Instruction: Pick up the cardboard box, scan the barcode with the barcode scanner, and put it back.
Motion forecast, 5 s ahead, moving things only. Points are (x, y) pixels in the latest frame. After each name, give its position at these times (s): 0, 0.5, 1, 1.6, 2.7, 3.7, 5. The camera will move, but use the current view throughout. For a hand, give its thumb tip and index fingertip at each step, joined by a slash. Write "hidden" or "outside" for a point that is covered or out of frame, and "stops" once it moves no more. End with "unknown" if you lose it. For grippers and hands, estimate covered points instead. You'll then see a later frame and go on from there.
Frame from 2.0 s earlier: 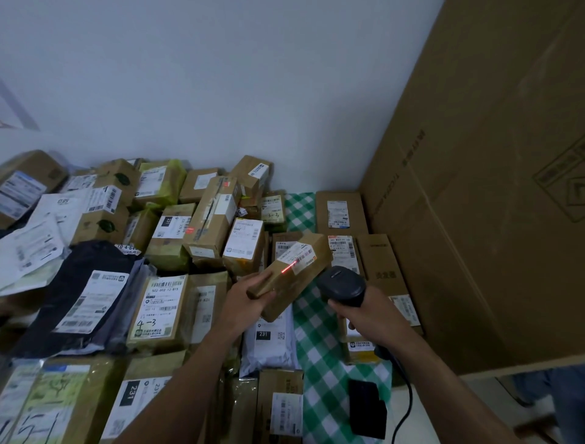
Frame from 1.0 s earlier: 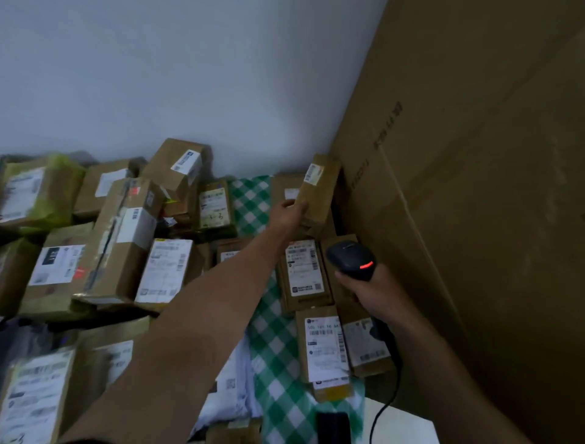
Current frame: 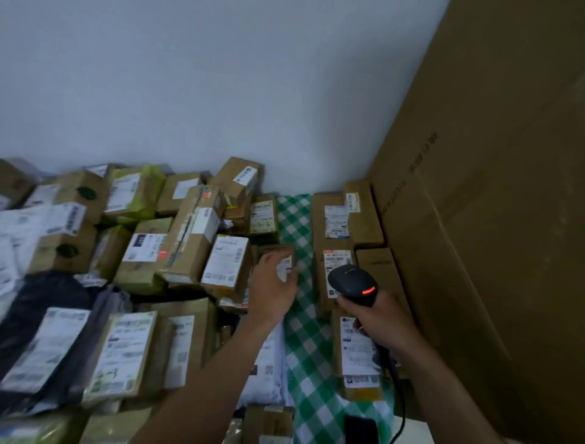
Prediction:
black barcode scanner: (354, 286) (329, 310) (348, 331) (340, 345) (343, 345) (370, 301) (353, 307)
small cardboard box with full-face white label: (227, 265) (238, 262) (263, 274) (303, 322) (287, 306) (312, 232) (335, 220)
left hand: (295, 266)/(289, 254) (246, 281)/(216, 270) (265, 298)/(247, 279) (313, 365)/(285, 316) (302, 332)/(258, 292) (311, 247)/(299, 238) (280, 297)/(283, 285)
right hand: (339, 297)/(340, 291) (312, 327)/(316, 308) (329, 345)/(331, 336) (319, 358)/(326, 334) (324, 362)/(323, 358) (354, 310)/(354, 304) (337, 317)/(338, 312)

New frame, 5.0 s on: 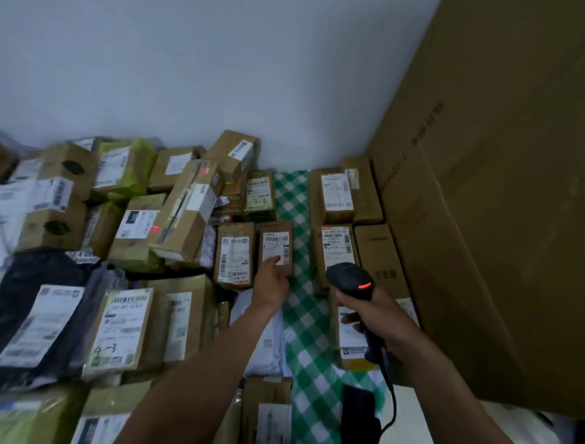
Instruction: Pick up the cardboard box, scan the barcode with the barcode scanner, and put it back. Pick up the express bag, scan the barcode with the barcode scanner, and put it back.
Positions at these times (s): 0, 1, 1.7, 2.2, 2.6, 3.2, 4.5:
black barcode scanner: (351, 282) (357, 296) (348, 292) (338, 293) (340, 288) (359, 237) (353, 220)
small taped brown box with barcode label: (276, 247) (293, 244) (283, 261) (289, 254) (291, 253) (300, 152) (320, 157)
left hand: (277, 273)/(281, 262) (306, 262)/(281, 247) (294, 290)/(258, 262) (298, 282)/(260, 251) (301, 282)/(263, 251) (307, 181)/(283, 156) (320, 171)/(316, 160)
right hand: (336, 292)/(336, 287) (342, 305)/(342, 302) (330, 303)/(329, 300) (316, 304)/(316, 303) (321, 299)/(320, 305) (341, 244)/(340, 245) (339, 225)/(337, 229)

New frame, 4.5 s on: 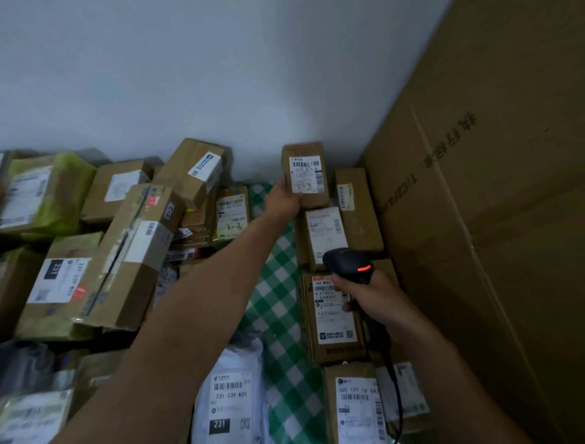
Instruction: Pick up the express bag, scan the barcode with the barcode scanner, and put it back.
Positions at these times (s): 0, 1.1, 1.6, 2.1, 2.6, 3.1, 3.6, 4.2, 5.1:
black barcode scanner: (350, 267) (360, 393) outside outside outside outside outside outside outside
white express bag labelled 231: (230, 400) (230, 400) (230, 400) (232, 413) (253, 409) (252, 421) outside (244, 425) (225, 399)
left hand: (306, 191)/(300, 177) (254, 395)/(247, 384) outside/(193, 422) (247, 442)/(209, 414) (272, 433)/(239, 399) (234, 436)/(231, 418) outside/(243, 427) outside/(215, 392) (252, 410)/(204, 370)
right hand: (332, 275)/(330, 279) (336, 410)/(337, 399) outside outside outside outside outside outside outside

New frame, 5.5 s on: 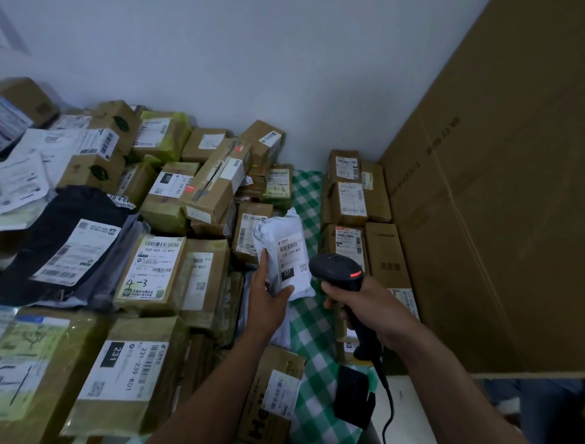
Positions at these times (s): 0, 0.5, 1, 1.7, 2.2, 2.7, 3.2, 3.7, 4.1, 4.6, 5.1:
black barcode scanner: (338, 273) (391, 272) (395, 276) (338, 305) (340, 310) (338, 310) (334, 314) (336, 303) (344, 278) (335, 274) (335, 274)
white express bag labelled 231: (286, 255) (348, 230) (358, 239) (355, 244) stops
white express bag labelled 010: (248, 300) (248, 300) (248, 300) (248, 300) (281, 298) (288, 298) (291, 302) (291, 280) (286, 233) (283, 227) (282, 230)
left hand: (294, 283)/(267, 250) (348, 249)/(338, 231) (359, 256)/(340, 247) (274, 328)/(271, 312) (302, 331)/(258, 307) (279, 328)/(276, 322) (278, 316)/(279, 318) (289, 321)/(271, 288) (287, 267)/(266, 240) (284, 259)/(267, 236) (282, 263)/(267, 239)
right hand: (322, 283)/(321, 283) (374, 280)/(371, 287) (377, 282)/(375, 284) (324, 316)/(325, 318) (325, 322)/(325, 320) (323, 323)/(324, 318) (320, 325)/(322, 316) (320, 314)/(325, 303) (328, 290)/(329, 282) (319, 284)/(320, 279) (319, 284)/(321, 275)

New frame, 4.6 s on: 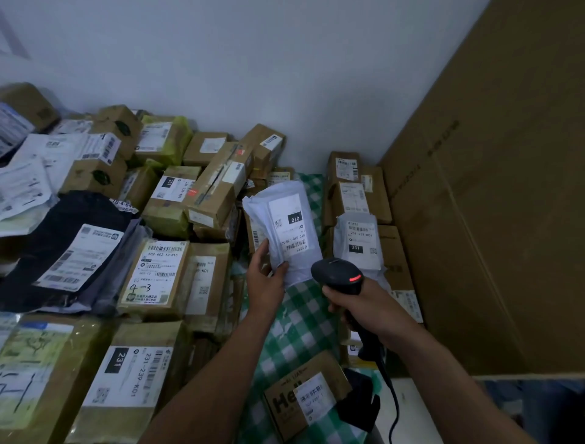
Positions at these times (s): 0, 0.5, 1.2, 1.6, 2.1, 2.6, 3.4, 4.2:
black barcode scanner: (339, 277) (339, 277) (428, 276) (436, 292) (377, 302) (342, 326) (345, 324) (330, 339)
white express bag labelled 010: (286, 231) (284, 233) (401, 260) (402, 268) (402, 284) stops
flat cardboard box printed Hello: (308, 396) (308, 396) (308, 396) (308, 396) (308, 396) (316, 401) (292, 327) (289, 322)
left hand: (287, 262)/(269, 239) (284, 266)/(269, 242) (392, 284)/(375, 258) (400, 299)/(393, 289) (321, 330)/(316, 316) (321, 427)/(299, 362) (277, 312)/(269, 294) (283, 301)/(286, 285)
right hand: (323, 288)/(324, 282) (323, 287)/(324, 278) (408, 280)/(409, 275) (416, 292)/(417, 291) (363, 312)/(364, 308) (328, 338)/(332, 336) (331, 339)/(333, 326) (324, 359)/(325, 345)

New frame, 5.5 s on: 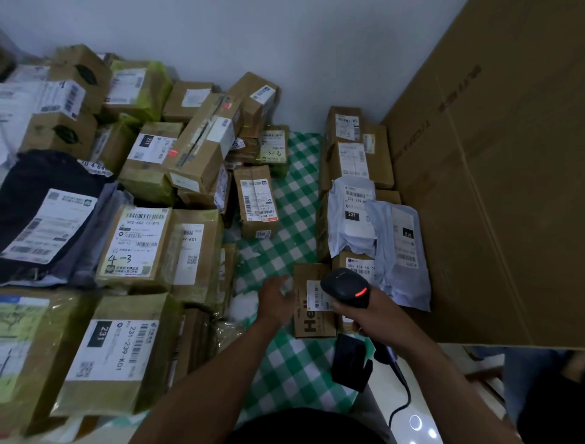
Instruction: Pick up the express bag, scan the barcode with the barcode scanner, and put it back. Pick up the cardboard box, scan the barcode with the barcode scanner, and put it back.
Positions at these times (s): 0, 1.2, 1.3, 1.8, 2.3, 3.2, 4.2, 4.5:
black barcode scanner: (346, 289) (333, 271) (324, 272) (309, 278) (309, 278) (336, 283) (256, 346) (231, 345)
small cardboard box with red-marked label: (257, 200) (289, 245) (287, 246) (285, 247) (284, 248) (311, 298) (316, 301) (316, 301)
left hand: (293, 292)/(291, 282) (279, 263)/(263, 245) (277, 264)/(262, 246) (271, 269)/(260, 246) (269, 269)/(258, 247) (310, 322)/(304, 305) (120, 372)/(93, 362) (140, 367)/(56, 367)
right hand: (333, 301)/(334, 288) (320, 285)/(323, 275) (311, 286)/(311, 272) (296, 293)/(299, 278) (296, 295)/(299, 278) (318, 296)/(321, 290) (245, 375)/(242, 341) (218, 378)/(220, 355)

